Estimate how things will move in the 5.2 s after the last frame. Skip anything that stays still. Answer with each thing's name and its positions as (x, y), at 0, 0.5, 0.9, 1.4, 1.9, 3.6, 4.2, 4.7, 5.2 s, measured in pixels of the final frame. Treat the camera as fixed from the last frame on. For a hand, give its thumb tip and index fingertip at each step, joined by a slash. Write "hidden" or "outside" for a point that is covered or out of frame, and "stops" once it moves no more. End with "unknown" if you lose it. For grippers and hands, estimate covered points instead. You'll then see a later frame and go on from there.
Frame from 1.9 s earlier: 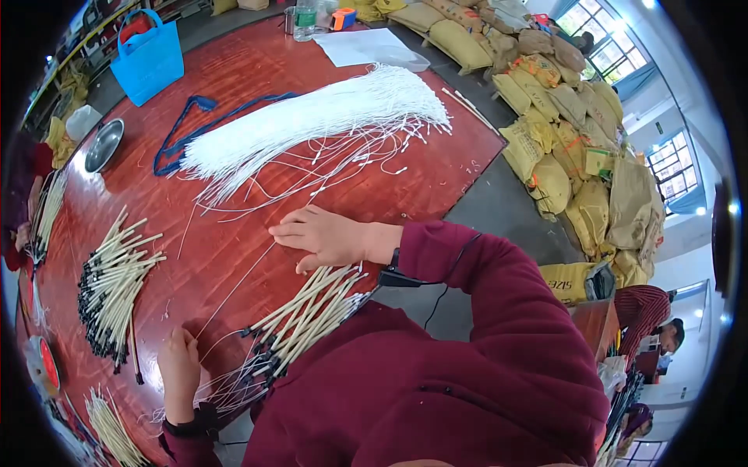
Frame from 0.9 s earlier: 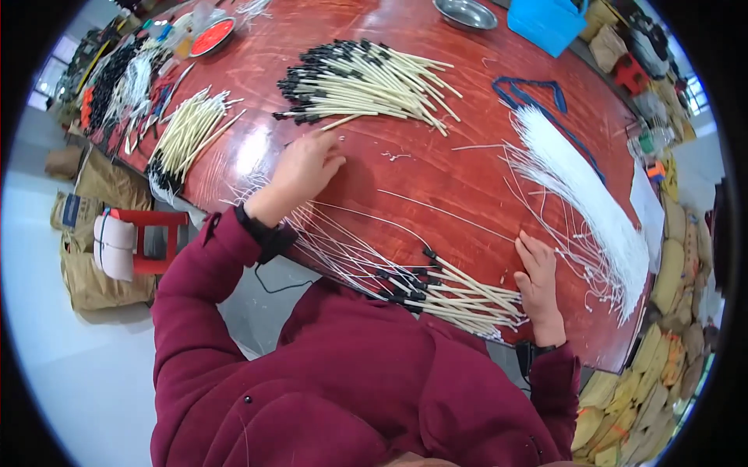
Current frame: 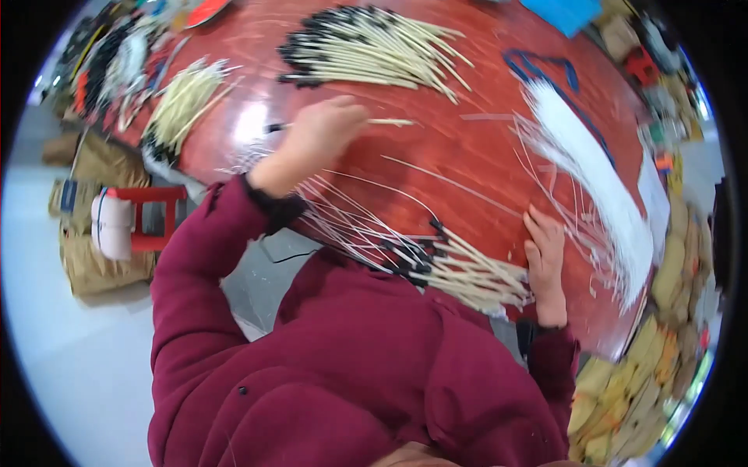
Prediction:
cream tube with black tip: (341, 121) (318, 150) (323, 149) (323, 139) (363, 136) (312, 146) (434, 177) stops
thin white cord: (491, 201) (491, 201) (487, 200) (487, 191) (505, 211) (482, 199) (497, 205) (559, 223) (550, 230)
left hand: (359, 121)/(359, 118) (329, 153)/(334, 145) (334, 152)/(340, 146) (343, 145)/(340, 137) (376, 134)/(373, 129) (334, 151)/(337, 144) (459, 197)/(461, 192) (389, 159)/(384, 143) (409, 167)/(412, 153)
right hand: (527, 243)/(529, 218) (525, 242)/(527, 218) (524, 241)/(526, 218) (522, 239)/(521, 220) (503, 239)/(508, 220) (517, 244)/(519, 221) (486, 241)/(500, 200) (486, 216)/(495, 181) (469, 205)/(479, 204)

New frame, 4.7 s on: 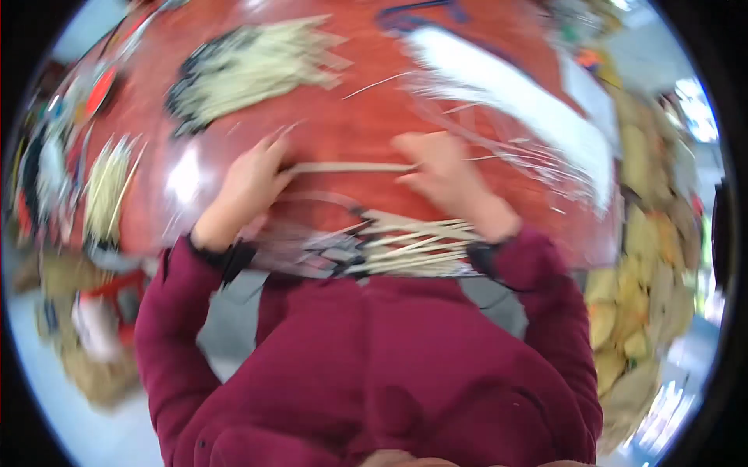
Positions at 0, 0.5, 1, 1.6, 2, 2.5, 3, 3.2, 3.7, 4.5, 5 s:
cream tube with black tip: (348, 167) (343, 166) (391, 222) (409, 220) hidden hidden hidden hidden hidden hidden hidden
thin white cord: (477, 159) (471, 167) (280, 199) hidden hidden hidden hidden hidden hidden hidden hidden
thin white cord: hidden hidden hidden hidden (459, 144) (459, 152) (457, 163) (452, 161) stops
left hand: (291, 169)/(281, 156) (307, 169)/(305, 155) (152, 202)/(149, 202) (339, 183)/(343, 166) (403, 115)/(413, 105) (403, 113)/(408, 103) (391, 112)/(388, 105) (395, 115)/(390, 104) (361, 151)/(365, 141) (348, 157)/(354, 149) (349, 159)/(345, 153)
right hand: (407, 181)/(401, 144) (386, 178)/(395, 173) (437, 236)/(442, 225) (456, 171)/(469, 139) (444, 179)/(457, 149) (450, 179)/(456, 153) (458, 188)/(458, 165) (454, 186)/(452, 162) (443, 184)/(441, 165) (444, 181)/(443, 164) (459, 185)/(454, 165)

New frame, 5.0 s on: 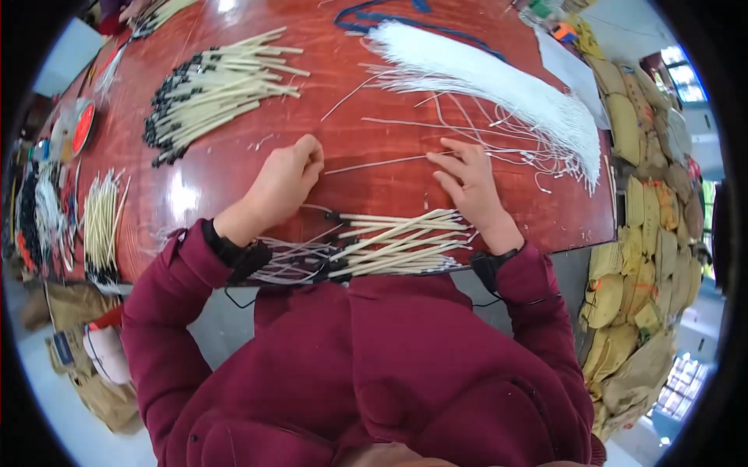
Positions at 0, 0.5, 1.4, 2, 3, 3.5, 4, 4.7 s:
thin white cord: (415, 158) (404, 161) (377, 165) (377, 165) (377, 165) (372, 165) (363, 169) hidden
cream tube with black tip: hidden hidden hidden hidden (212, 212) (249, 193) (286, 177) (315, 174)
left hand: (320, 167)/(315, 161) (322, 174)/(318, 170) (262, 154)/(256, 141) (238, 91)/(247, 78) (242, 202)/(245, 195) unknown

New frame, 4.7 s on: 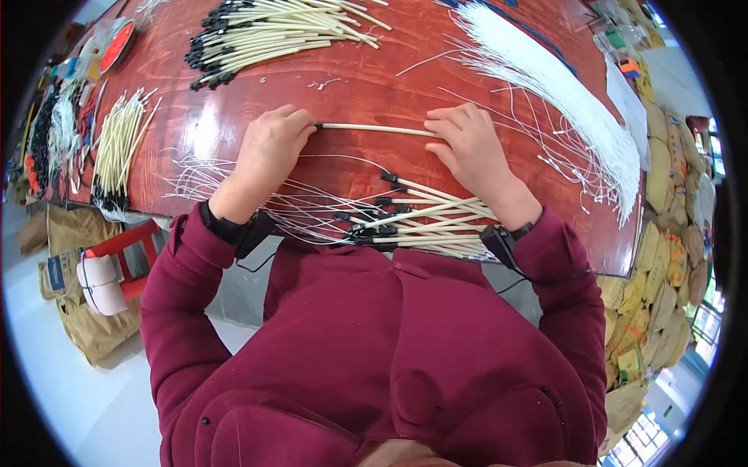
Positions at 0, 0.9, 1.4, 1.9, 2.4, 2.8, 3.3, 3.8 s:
cream tube with black tip: (378, 128) (432, 191) (432, 191) (432, 191) hidden hidden hidden hidden
thin white cord: (514, 120) (514, 120) (515, 124) (478, 130) (464, 135) (455, 133) stops
left hand: (312, 135)/(307, 123) (231, 104)/(225, 86) (433, 95)/(432, 91) (337, 115)/(343, 112) (345, 113)/(340, 103) (323, 18)/(322, 8) (326, 45)/(336, 38) (306, 126)/(307, 120)
right hand: (434, 143)/(430, 121) (501, 197)/(507, 179) (504, 173)/(507, 149) (494, 163)/(506, 127) (493, 185)/(499, 139) unknown

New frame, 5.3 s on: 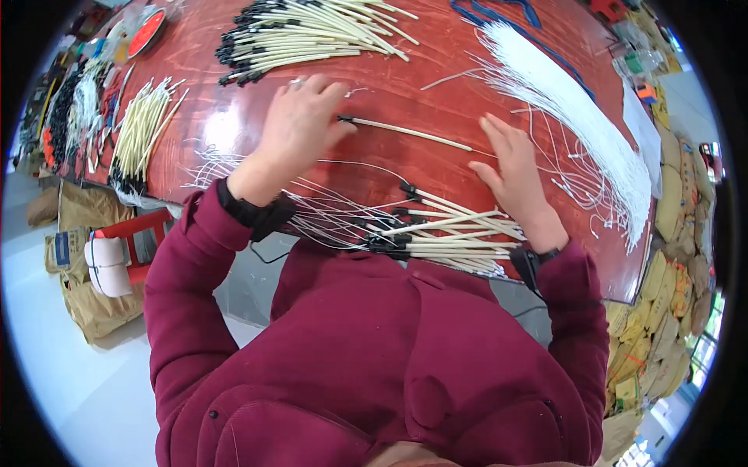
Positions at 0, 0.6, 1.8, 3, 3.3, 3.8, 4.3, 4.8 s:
cream tube with black tip: (407, 131) (404, 134) (455, 203) (455, 203) (455, 203) hidden hidden hidden
thin white cord: hidden hidden hidden (495, 181) (504, 180) (511, 172) (487, 156) (478, 155)
left hand: (360, 118)/(359, 97) (358, 128)/(355, 108) (201, 129)/(202, 127) (479, 143)/(485, 137) (473, 140)/(474, 133) (472, 139)/(468, 132) (361, 91)/(351, 101) (321, 111)/(312, 118)
right hand: (475, 167)/(489, 124) (463, 139)/(466, 140) (517, 233)/(523, 232) (499, 234)/(503, 180) (519, 220)/(517, 172) (512, 223)/(515, 178) (492, 198)/(497, 164) (492, 197)/(496, 167)

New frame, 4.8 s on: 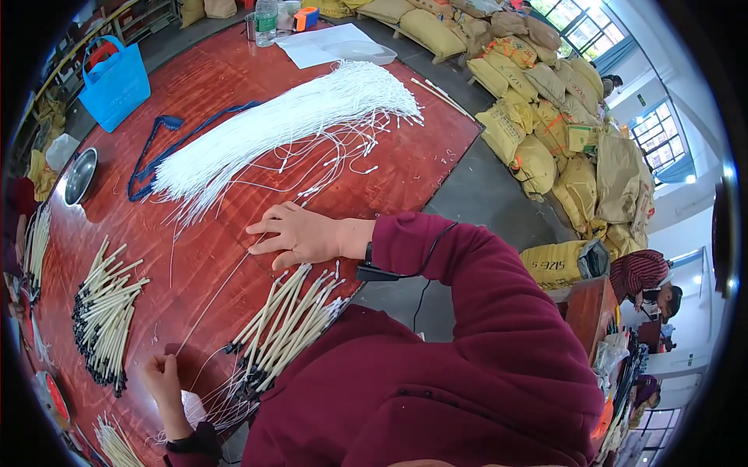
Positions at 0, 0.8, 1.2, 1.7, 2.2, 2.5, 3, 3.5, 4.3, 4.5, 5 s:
thin white cord: (241, 262) (240, 274) (230, 282) stops
cream tube with black tip: hidden hidden hidden (122, 364) (123, 365) (124, 365) (120, 366) (149, 394) (167, 402) stops
left hand: (166, 352)/(169, 361) (185, 360)/(185, 366) (149, 339)/(142, 345) (131, 334)/(128, 329) (127, 333)/(123, 327) (128, 334)/(124, 328) (128, 335)/(123, 328) (153, 374)/(149, 369) (172, 384)/(168, 378) stops
right hand: (276, 272)/(255, 252) (286, 262)/(259, 250) (284, 255)/(265, 236) (283, 258)/(265, 235) (282, 258)/(264, 236) (282, 260)/(263, 238) stops

